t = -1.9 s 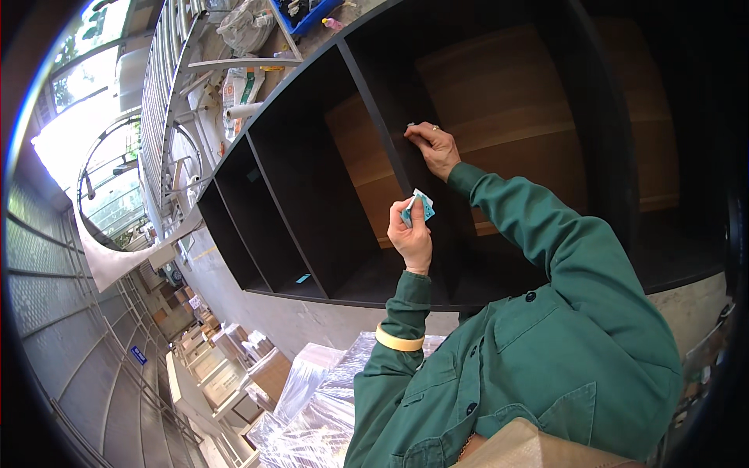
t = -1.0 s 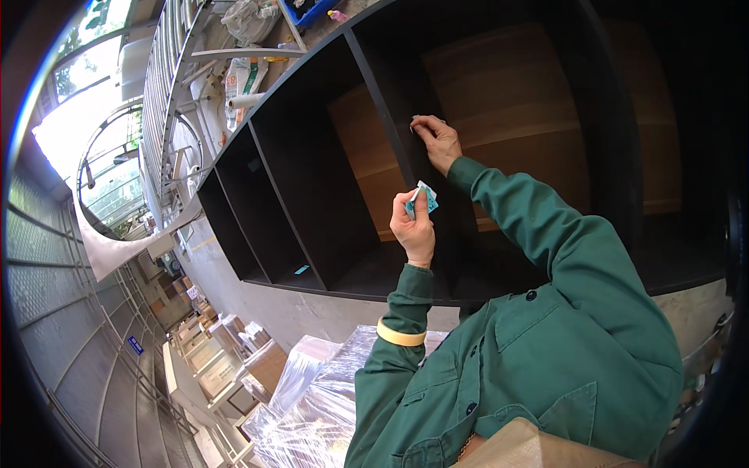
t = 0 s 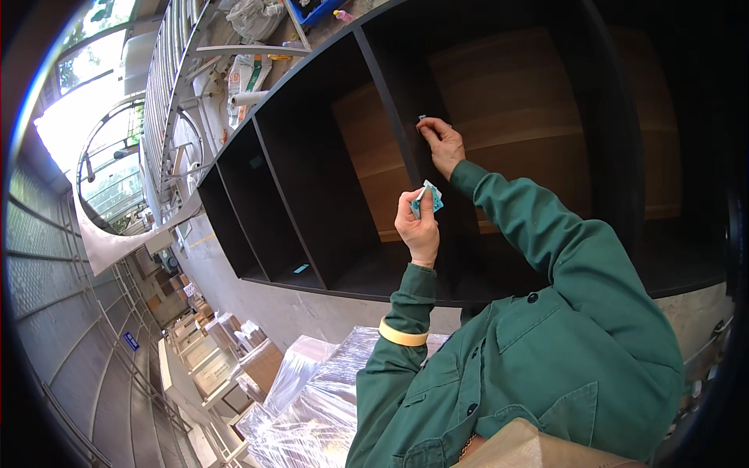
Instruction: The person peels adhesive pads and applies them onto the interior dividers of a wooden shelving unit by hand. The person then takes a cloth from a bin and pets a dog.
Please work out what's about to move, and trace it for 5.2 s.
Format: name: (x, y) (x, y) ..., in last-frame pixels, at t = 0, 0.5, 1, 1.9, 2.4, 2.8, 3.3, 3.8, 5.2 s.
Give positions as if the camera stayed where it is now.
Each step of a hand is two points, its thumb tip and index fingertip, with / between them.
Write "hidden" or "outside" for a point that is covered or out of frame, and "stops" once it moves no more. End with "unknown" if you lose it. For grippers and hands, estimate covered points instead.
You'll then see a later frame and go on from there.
right hand: (422, 127)/(418, 126) (420, 129)/(417, 127) (421, 134)/(418, 133) (432, 136)/(432, 129) (429, 134)/(429, 131) (429, 132)/(427, 130) (427, 134)/(426, 130) (427, 131)/(430, 129) (436, 197)/(435, 194)

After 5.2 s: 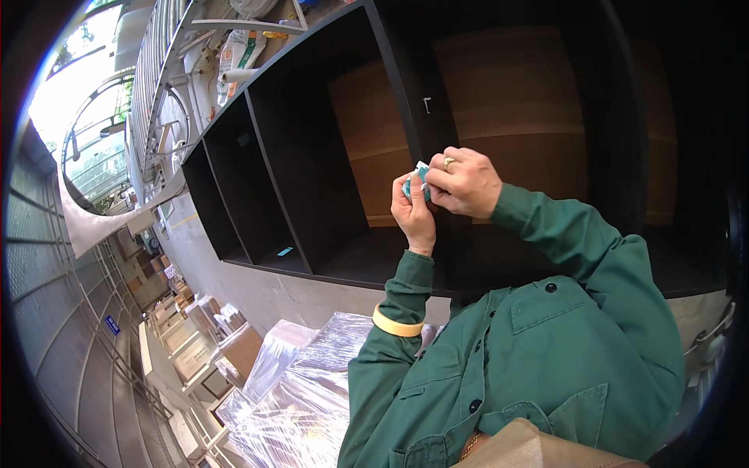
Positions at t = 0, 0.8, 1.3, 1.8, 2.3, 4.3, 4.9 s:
right hand: (438, 182)/(438, 178) (433, 115)/(432, 105) (428, 110)/(426, 103) (429, 110)/(428, 104) (436, 97)/(439, 93) (433, 154)/(430, 150) (427, 176)/(428, 169)

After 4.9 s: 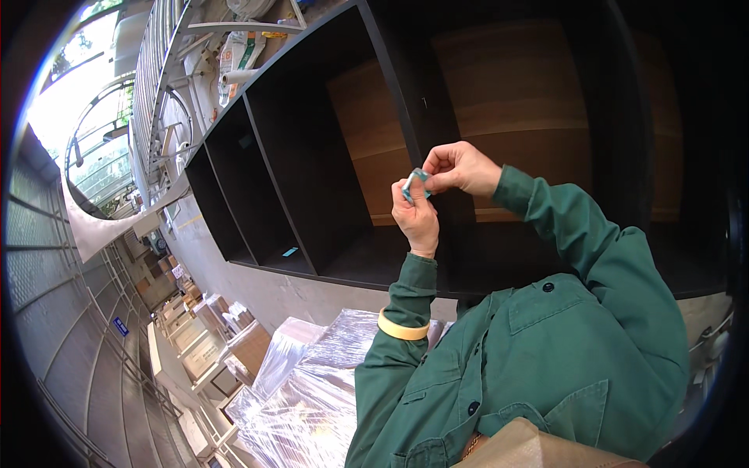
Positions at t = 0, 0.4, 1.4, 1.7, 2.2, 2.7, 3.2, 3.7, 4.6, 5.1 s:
bunch of peeled teal stickers: (418, 184) (420, 184) (420, 183) (420, 182) (421, 185) (423, 184) (425, 182) (429, 170) (374, 320) (334, 304)
right hand: (427, 179)/(428, 171) (428, 95)/(424, 93) (429, 103)/(425, 101) (430, 105)/(427, 103) (433, 111)/(430, 109) (429, 99)/(425, 97) (429, 100)/(425, 98) (429, 90)/(425, 91) (366, 343)/(364, 339) (366, 293)/(368, 290)

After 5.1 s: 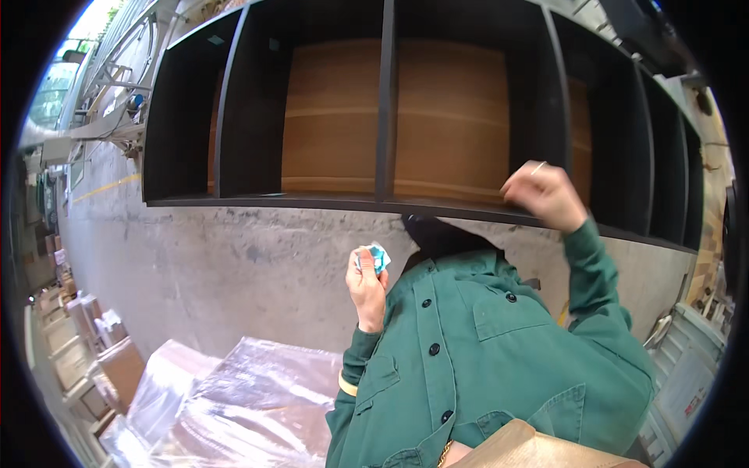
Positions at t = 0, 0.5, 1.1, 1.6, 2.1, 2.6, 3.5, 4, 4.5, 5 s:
bunch of peeled teal stickers: (376, 257) (292, 195) (211, 176) (216, 179) (283, 157) (449, 151) (445, 179) stops
left hand: (362, 250)/(374, 259) (277, 180)/(291, 193) (203, 166)/(213, 174) (211, 167)/(219, 176) (276, 147)/(283, 150) (374, 146)/(374, 148) (401, 167)/(401, 170) stops
right hand: (514, 194)/(512, 194) (486, 126)/(488, 128) (398, 65)/(401, 72) (406, 150)/(413, 149) (277, 163)/(286, 160) (455, 152)/(451, 156) (448, 177)/(458, 183) stops

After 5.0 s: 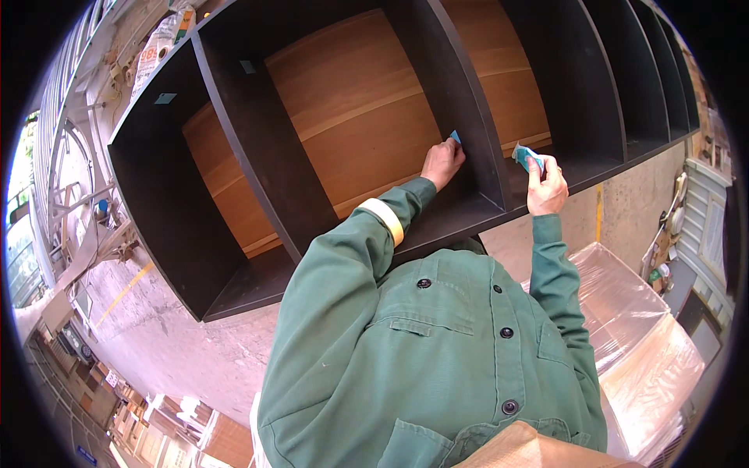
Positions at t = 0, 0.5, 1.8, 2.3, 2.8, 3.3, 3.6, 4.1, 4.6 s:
bunch of peeled teal stickers: (527, 158) (527, 158) (526, 163) (526, 161) (526, 161) (526, 159) (526, 161) (526, 156) (484, 167)
teal square sticker: (455, 138) (455, 138) (453, 145) (451, 144) (452, 146) (445, 147) (445, 147) (412, 137) (458, 158)
left hand: (461, 150)/(455, 148) (455, 151)/(452, 151) (447, 143)/(445, 150) (416, 153)/(419, 159) (447, 140)/(450, 148) (436, 140)/(441, 147) (433, 142)/(439, 149) (405, 130)/(409, 138) (466, 159)/(472, 160)
right hand: (533, 158)/(539, 160) (532, 158)/(538, 160) (531, 163)/(536, 163) (533, 163)/(538, 163) (533, 163)/(537, 162) (532, 161)/(537, 161) (533, 162)/(537, 162) (533, 158)/(537, 159) (486, 164)/(491, 158)

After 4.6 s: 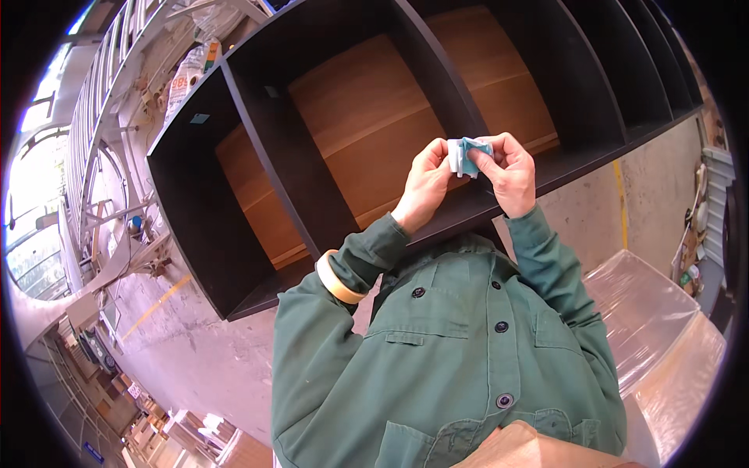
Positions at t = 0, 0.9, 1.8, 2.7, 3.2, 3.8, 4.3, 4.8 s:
bunch of peeled teal stickers: (473, 156) (303, 227) (308, 235) (322, 229) (322, 228) (321, 227) (316, 229) (301, 229)
teal square sticker: hidden (380, 240) (380, 240) (380, 240) (379, 238) (378, 237) (360, 239) (244, 260)
left hand: (457, 151)/(464, 152) (300, 228)/(301, 228) (307, 240)/(306, 240) (321, 233)/(319, 232) (322, 233)/(320, 232) (320, 232)/(319, 231) (314, 233)/(315, 232) (297, 234)/(300, 231)
right hand: (474, 152)/(478, 147) (393, 217)/(394, 219) (401, 231)/(413, 225) (404, 230)/(421, 222) (393, 222)/(409, 218) (403, 225)/(406, 225) (391, 220)/(396, 221) (309, 225)/(311, 216)

